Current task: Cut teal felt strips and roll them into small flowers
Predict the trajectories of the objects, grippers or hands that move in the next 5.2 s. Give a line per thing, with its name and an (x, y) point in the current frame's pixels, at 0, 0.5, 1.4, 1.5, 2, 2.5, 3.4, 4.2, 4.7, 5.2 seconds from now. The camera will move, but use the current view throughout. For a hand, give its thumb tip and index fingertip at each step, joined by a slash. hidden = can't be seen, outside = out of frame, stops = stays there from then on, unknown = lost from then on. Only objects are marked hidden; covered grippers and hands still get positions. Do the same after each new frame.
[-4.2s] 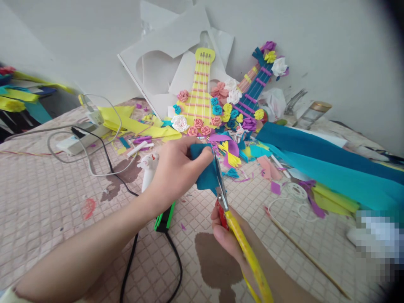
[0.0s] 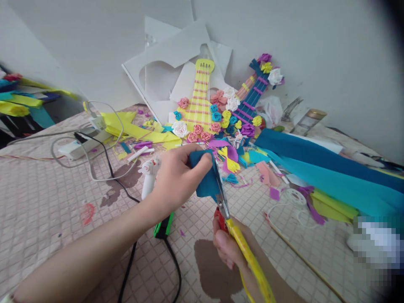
left hand: (209, 156)/(202, 170) (209, 155)/(202, 169) (209, 155)/(205, 168) (209, 155)/(205, 168) (209, 155)/(204, 169) (209, 154)/(204, 168) (213, 158)/(206, 173) stops
right hand: (210, 228)/(215, 237) (209, 225)/(217, 236) (210, 225)/(216, 239) (209, 225)/(216, 239) (211, 225)/(216, 242) (208, 225)/(218, 242) (221, 225)/(222, 247) (219, 222)/(222, 245) stops

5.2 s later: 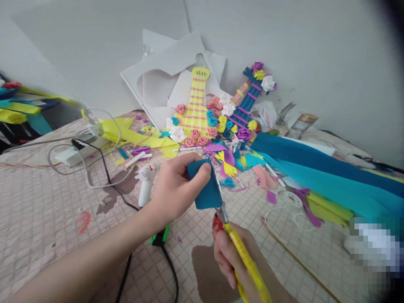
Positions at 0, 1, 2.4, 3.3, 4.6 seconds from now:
scissors with yellow and red handles: (225, 225) (224, 197) hidden (263, 194) (279, 192)
small teal felt piece: (204, 184) (200, 175) (216, 200) (220, 188) (231, 204)
left hand: (209, 164)/(202, 179) (202, 157)/(198, 169) (224, 182)/(214, 196) (232, 192)/(225, 203) (242, 197)/(234, 206)
right hand: (213, 227)/(217, 250) (213, 196)/(223, 220) unknown

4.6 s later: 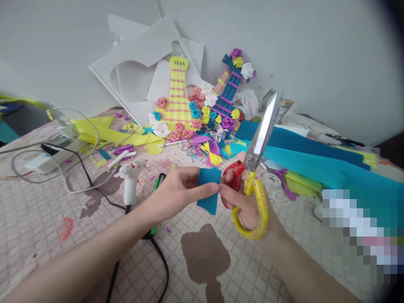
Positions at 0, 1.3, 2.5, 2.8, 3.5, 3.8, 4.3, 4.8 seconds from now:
scissors with yellow and red handles: (251, 173) (213, 199) (211, 200) stops
small teal felt piece: (209, 189) (187, 164) stops
left hand: (217, 181)/(212, 192) (196, 158)/(193, 163) (196, 159)/(195, 160) (197, 159)/(195, 159) (197, 159)/(196, 159) (191, 156)/(191, 165) (191, 156)/(191, 166) (191, 155)/(185, 172)
right hand: (216, 186)/(226, 184) (197, 224)/(196, 210) (194, 217)/(196, 213) (198, 214)/(195, 211) (195, 211)/(200, 217) stops

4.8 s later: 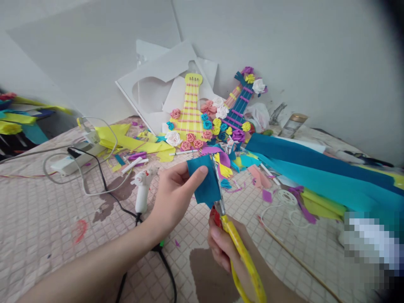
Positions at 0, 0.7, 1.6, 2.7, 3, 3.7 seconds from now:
scissors with yellow and red handles: (223, 217) (223, 217) (222, 214) (251, 183) (251, 184) (262, 186)
small teal felt piece: (203, 180) (204, 181) (203, 179) (220, 201) (220, 202) (222, 196)
left hand: (208, 168)/(201, 185) (208, 168)/(198, 185) (207, 167)/(200, 184) (226, 196)/(212, 208) (222, 183)/(212, 204) (228, 195)/(228, 195)
right hand: (206, 226)/(213, 235) (205, 222)/(212, 236) (206, 218)/(215, 241) (229, 192)/(230, 191) (226, 197)/(229, 191) (238, 187)/(238, 191)

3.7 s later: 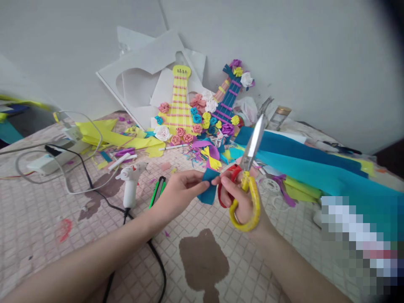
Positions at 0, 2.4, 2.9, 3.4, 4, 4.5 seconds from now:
scissors with yellow and red handles: (244, 173) (210, 202) stops
small teal felt piece: (208, 186) (187, 168) stops
left hand: (213, 184)/(214, 184) (193, 159)/(187, 166) (193, 159)/(184, 168) (194, 160)/(188, 167) (189, 155)/(186, 168) (189, 155)/(185, 170)
right hand: (222, 176)/(223, 180) (190, 215)/(193, 216) (198, 208)/(191, 200) unknown

